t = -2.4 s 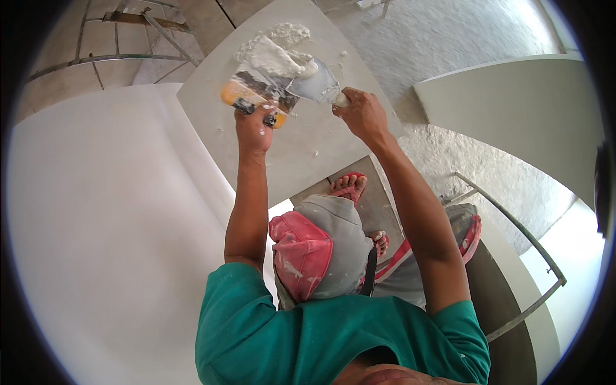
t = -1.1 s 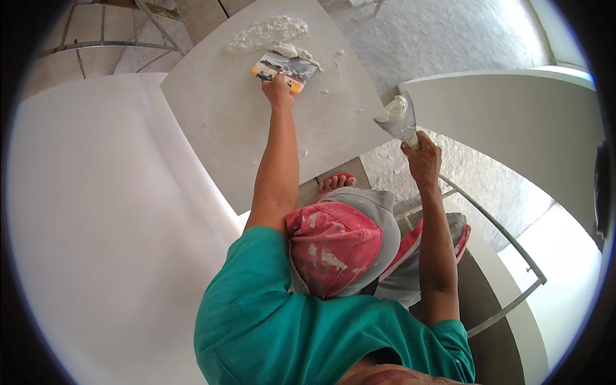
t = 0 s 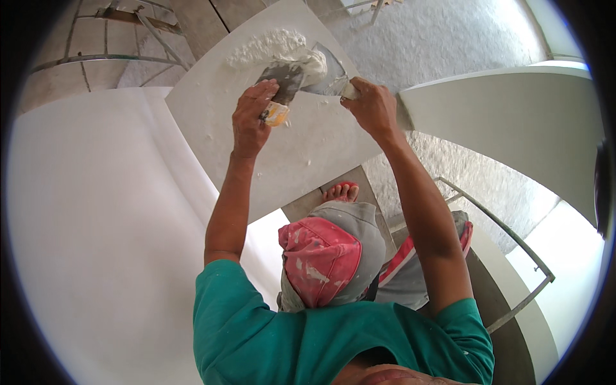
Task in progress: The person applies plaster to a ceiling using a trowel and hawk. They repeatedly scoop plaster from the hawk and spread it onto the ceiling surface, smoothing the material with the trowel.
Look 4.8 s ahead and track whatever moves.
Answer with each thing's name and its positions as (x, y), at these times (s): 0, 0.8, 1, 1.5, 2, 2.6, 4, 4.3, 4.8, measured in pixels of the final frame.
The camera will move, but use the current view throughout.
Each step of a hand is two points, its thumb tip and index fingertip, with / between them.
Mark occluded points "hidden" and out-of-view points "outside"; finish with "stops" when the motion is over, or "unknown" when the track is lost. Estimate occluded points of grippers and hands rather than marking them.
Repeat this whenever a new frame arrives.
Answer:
wide plastering blade with orange and black grip: (280, 89) (264, 86) (305, 112) (235, 57) (319, 46) (569, 284) hidden hidden hidden
metal putty knife with pale handle: (330, 77) (335, 90) (342, 87) (424, 116) (504, 333) outside outside outside outside
left hand: (268, 106)/(275, 88) (281, 113)/(269, 100) (302, 128)/(302, 109) (240, 76)/(241, 65) (307, 48)/(308, 51) unknown
right hand: (345, 101)/(350, 89) (352, 115)/(358, 104) (358, 114)/(364, 102) (432, 168)/(450, 149) (467, 365)/(478, 349) outside outside outside outside

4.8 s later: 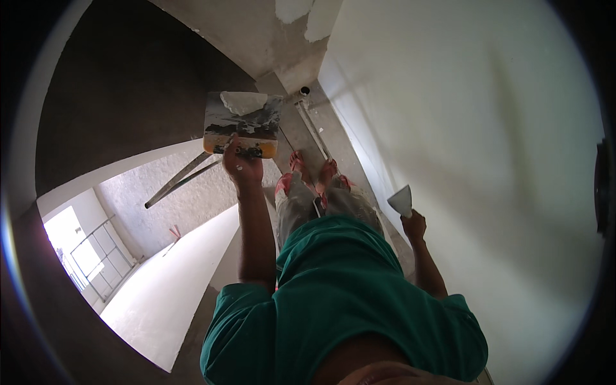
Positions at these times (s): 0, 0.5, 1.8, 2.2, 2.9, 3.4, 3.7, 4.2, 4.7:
wide plastering blade with orange and black grip: (243, 124) (239, 108) (251, 92) (250, 88) (253, 85) (247, 84) (234, 66) (227, 60) (261, 89)
metal putty knife with pale handle: (402, 203) (381, 204) (338, 247) (338, 246) (336, 253) (342, 240) (348, 232) (340, 218) (337, 232)
left hand: (233, 138)/(230, 123) (235, 124)/(231, 114) (254, 98)/(250, 93) (254, 93)/(249, 89) (254, 90)/(251, 87) (246, 85)/(244, 84) (229, 65)/(230, 65) (219, 69)/(218, 64) (262, 89)/(260, 89)
right hand: (403, 214)/(407, 213) (376, 221)/(382, 220) (332, 262)/(338, 260) (333, 264)/(339, 261) (330, 268)/(336, 265) (334, 252)/(337, 253) (338, 241)/(340, 244) (332, 231)/(337, 228) (331, 248)/(333, 249)

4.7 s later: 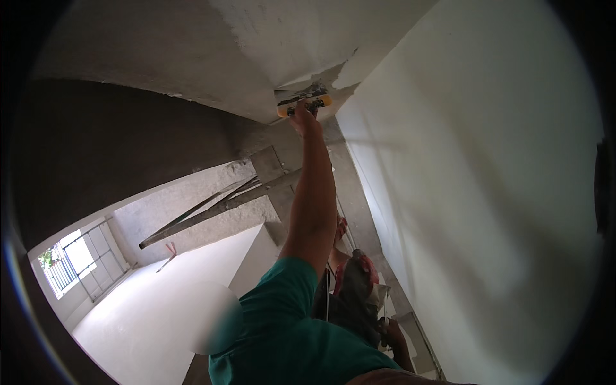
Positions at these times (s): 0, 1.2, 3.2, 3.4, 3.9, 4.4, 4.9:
wide plastering blade with orange and black grip: (302, 99) hidden hidden hidden outside (400, 358) (382, 251)
metal putty knife with pale handle: (384, 306) (398, 304) (397, 306) (435, 293) (476, 328) (510, 308) (416, 239)
right hand: (377, 326)/(377, 326) (389, 320)/(387, 318) (394, 318)/(394, 317) (423, 313)/(424, 309) (464, 350)/(469, 336) (476, 337)/(494, 319) (408, 264)/(413, 255)

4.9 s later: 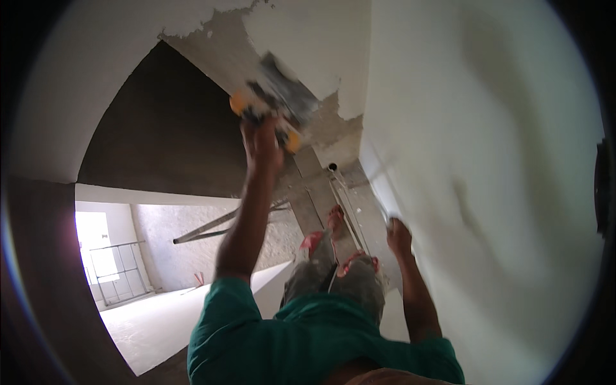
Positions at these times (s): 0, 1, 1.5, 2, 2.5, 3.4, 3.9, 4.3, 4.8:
wide plastering blade with orange and black grip: (275, 101) (287, 103) (290, 104) (286, 94) (282, 84) (290, 103) (294, 112) (288, 103) (280, 89)
metal putty knife with pale handle: (389, 205) (376, 275) (386, 236) (383, 231) (388, 232) (387, 230) stops
left hand: (278, 114)/(270, 103) (240, 17)/outside (292, 105)/(299, 94) (234, 10)/outside (284, 88)/(293, 75) (254, 24)/(260, 1) (296, 116)/(302, 107) (237, 40)/(242, 19) (283, 94)/(288, 82)
right hand: (386, 229)/(390, 221) (377, 291)/(375, 291) (384, 246)/(383, 247) (387, 238)/(386, 239) (387, 248)/(386, 246) (384, 243)/(385, 239) (381, 244)/(380, 239) (385, 238)/(385, 234) (385, 242)/(385, 239)

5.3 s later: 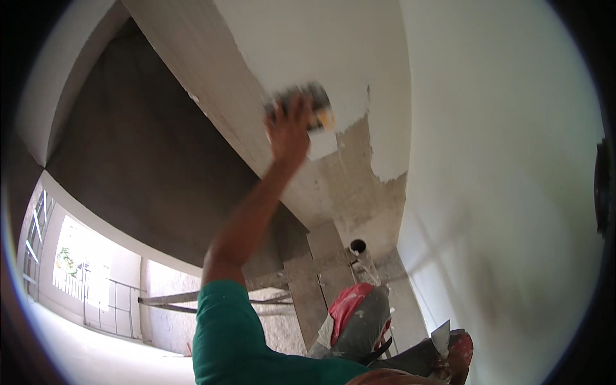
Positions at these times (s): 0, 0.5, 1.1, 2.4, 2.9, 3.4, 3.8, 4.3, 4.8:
wide plastering blade with orange and black grip: (299, 110) (309, 136) (319, 163) (313, 185) (290, 244) (240, 312) (364, 238) (360, 231) (377, 292)
metal putty knife with pale handle: (442, 340) (440, 340) (440, 343) (437, 346) (442, 363) outside outside outside outside
left hand: (296, 126)/(307, 98) (227, 0)/outside (310, 165)/(320, 146) (315, 192)/(322, 175) (285, 256)/(279, 259) (243, 316)/(233, 317) (345, 251)/(340, 254) (352, 229)/(348, 233) (373, 291)/(364, 282)
right hand: (437, 359)/(439, 357) (438, 359)/(443, 358) (437, 358)/(442, 354) (430, 367)/(434, 361) (431, 380)/(441, 374) outside outside (192, 378)/outside (183, 369)/(191, 366)

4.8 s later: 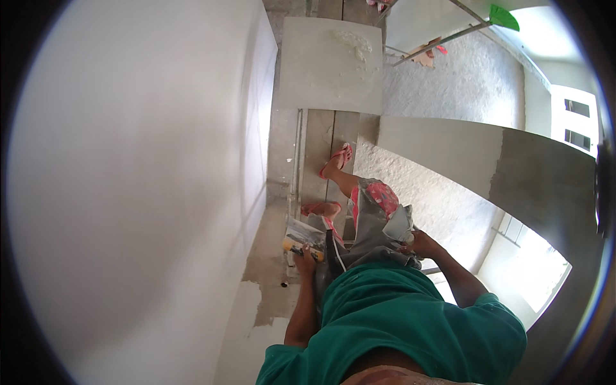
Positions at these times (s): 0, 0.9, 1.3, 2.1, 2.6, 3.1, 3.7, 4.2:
wide plastering blade with orange and black grip: (304, 240) (341, 61) (359, 50) (343, 55) (337, 49) (338, 57) (331, 32) (333, 51)
metal putty knife with pale handle: (400, 227) (410, 185) (406, 105) (409, 101) (408, 99) (406, 100) stops
left hand: (306, 244)/(308, 245) (334, 65)/(340, 58) (352, 48)/(357, 47) (335, 49)/(340, 49) (330, 43)/(335, 43) (328, 55)/(334, 53) (324, 32)/(327, 31) (330, 56)/(337, 50)
right hand: (399, 251)/(401, 243) (400, 194)/(400, 194) (396, 111)/(398, 117) (399, 106)/(400, 111) stops

